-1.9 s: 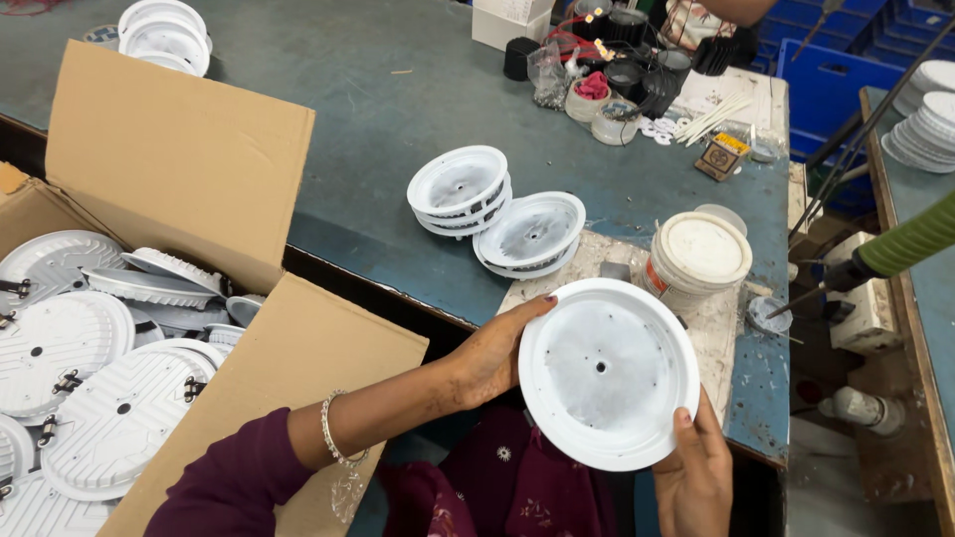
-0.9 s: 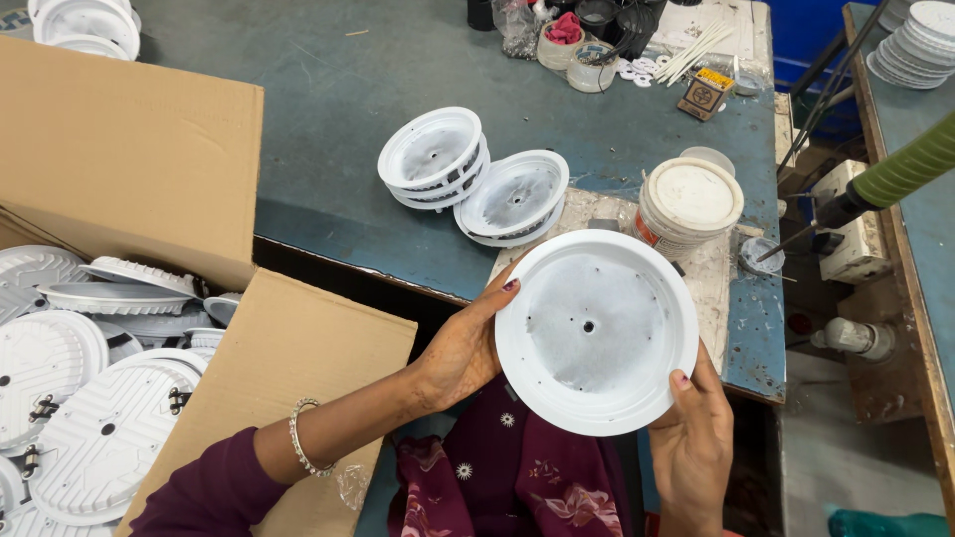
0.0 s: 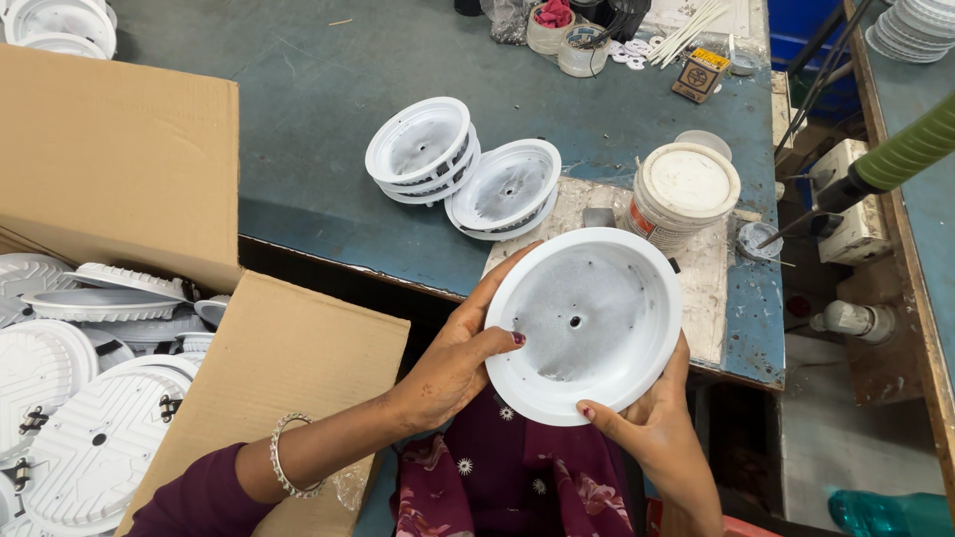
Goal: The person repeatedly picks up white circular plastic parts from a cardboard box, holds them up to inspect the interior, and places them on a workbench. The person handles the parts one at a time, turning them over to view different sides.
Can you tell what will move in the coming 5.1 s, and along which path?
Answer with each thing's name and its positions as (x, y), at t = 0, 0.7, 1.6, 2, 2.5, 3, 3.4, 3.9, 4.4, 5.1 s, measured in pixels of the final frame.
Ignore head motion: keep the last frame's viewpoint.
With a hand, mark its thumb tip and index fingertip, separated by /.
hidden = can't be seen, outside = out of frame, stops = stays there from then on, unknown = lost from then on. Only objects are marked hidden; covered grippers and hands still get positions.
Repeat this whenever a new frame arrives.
white round plastic housing: (580, 325) (589, 329) (699, 346) (676, 371) (657, 372) (635, 341) (616, 332) (612, 336) (604, 335) (602, 220)
left hand: (516, 347)/(533, 255) (535, 325)/(549, 251) (630, 336)/(641, 282) (614, 389)/(626, 328) (606, 393)/(614, 339) (572, 337)/(577, 296) (546, 321)/(559, 284) (555, 333)/(559, 293) (554, 329)/(559, 293) (530, 189)/(548, 185)
right hand: (586, 406)/(656, 311) (622, 389)/(664, 310) (740, 417)/(768, 354) (726, 416)/(746, 358) (702, 403)/(719, 351) (687, 394)/(705, 333) (679, 394)/(689, 333) (672, 381)/(677, 331) (654, 369)/(657, 325) (639, 315)/(680, 250)

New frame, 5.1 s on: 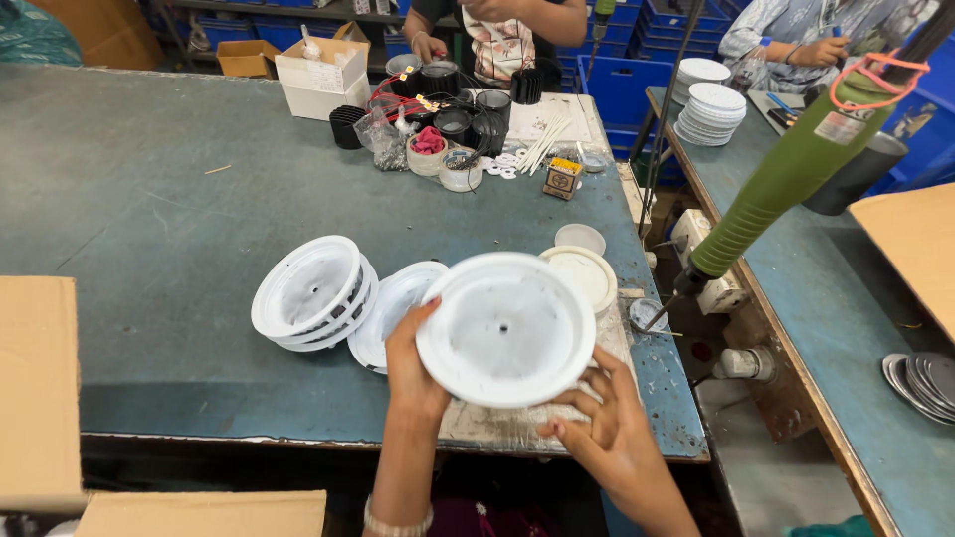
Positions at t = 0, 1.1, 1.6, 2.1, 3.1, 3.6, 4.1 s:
white round plastic housing: (504, 328) (541, 210) (551, 216) (554, 216) (549, 161) stops
left hand: (430, 308)/(447, 300) (495, 208)/(522, 194) (489, 206)/(512, 197) (479, 198)/(528, 193) (496, 193)/(494, 166) (500, 194)/(496, 168) (498, 200)/(491, 165)
right hand: (559, 423)/(580, 344) (552, 216)/(540, 244) (598, 142)/(588, 155) (610, 218)/(597, 191) (597, 175)/(598, 145) (599, 179)/(599, 152) (601, 190)/(598, 158)

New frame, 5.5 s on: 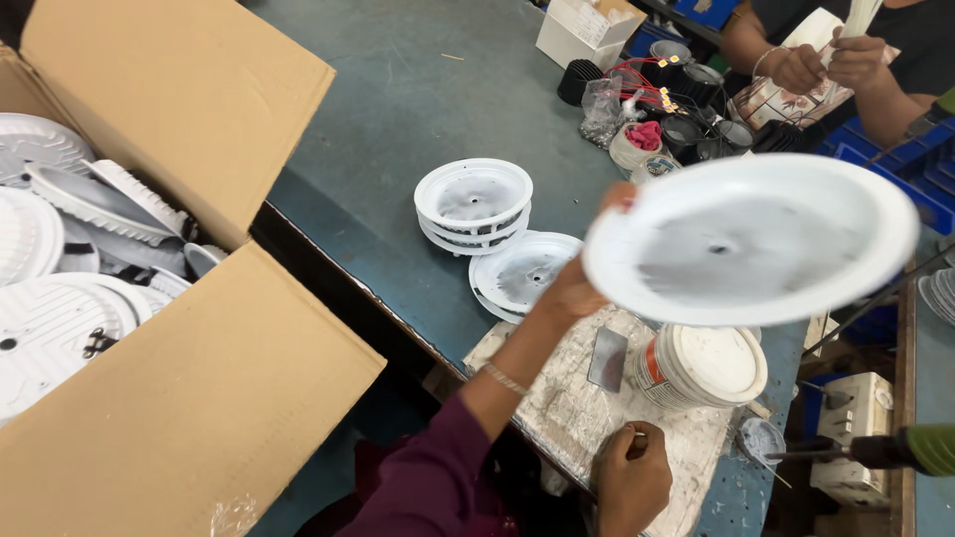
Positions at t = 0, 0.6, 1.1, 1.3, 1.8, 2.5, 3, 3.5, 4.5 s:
white round plastic housing: (746, 242) (350, 205) (346, 197) (344, 197) (345, 199) (351, 189) (353, 186) (353, 189) (339, 190)
left hand: (620, 251)/(625, 205) (404, 222)/(345, 223) (383, 228)/(307, 219) (379, 232)/(303, 223) (351, 227)/(307, 224) (348, 226)/(321, 213) (353, 234)/(324, 218) (353, 236)/(323, 221) (341, 216)/(320, 222)

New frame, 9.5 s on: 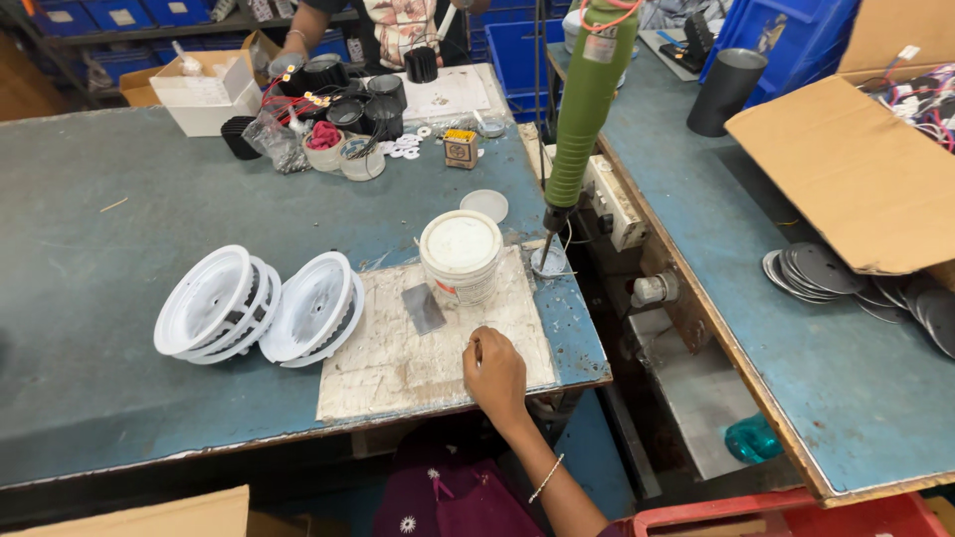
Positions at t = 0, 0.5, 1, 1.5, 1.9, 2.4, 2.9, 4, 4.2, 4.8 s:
white round plastic housing: hidden (119, 527) (449, 391) (459, 400) (455, 406) (457, 412) (450, 414) (334, 283) stops
right hand: (472, 345)/(474, 344) (473, 339)/(474, 337) (505, 336)/(481, 335) (547, 363)/(500, 350) (549, 365)/(500, 352) (546, 371)/(504, 358) (535, 374)/(495, 363) (353, 267)/(368, 241) (350, 270)/(365, 244) (355, 259)/(366, 236)

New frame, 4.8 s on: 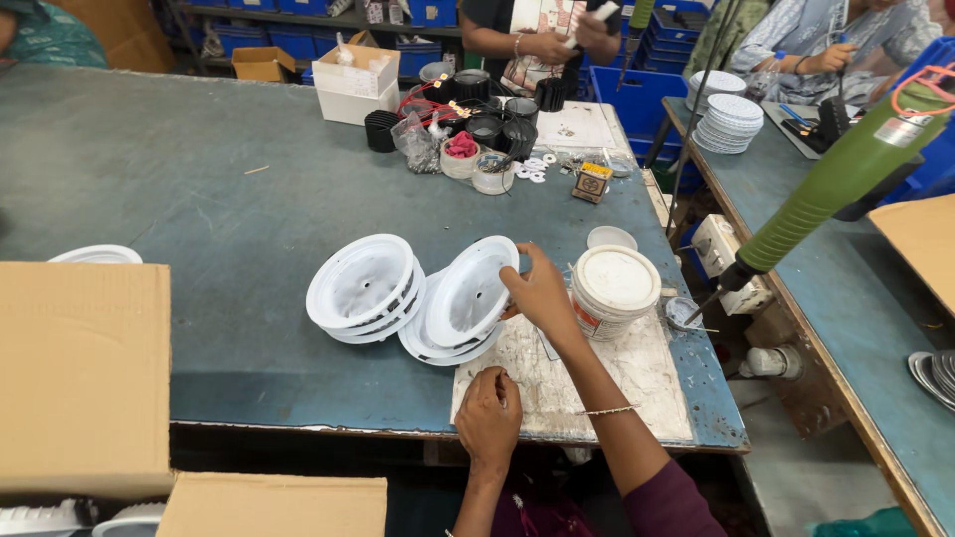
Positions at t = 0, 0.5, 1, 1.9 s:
white round plastic housing: (473, 292) (459, 303) (457, 303) (425, 286)
right hand: (505, 272)/(511, 251) (484, 278)/(494, 264) (441, 354)/(489, 271) (430, 340)/(454, 262)

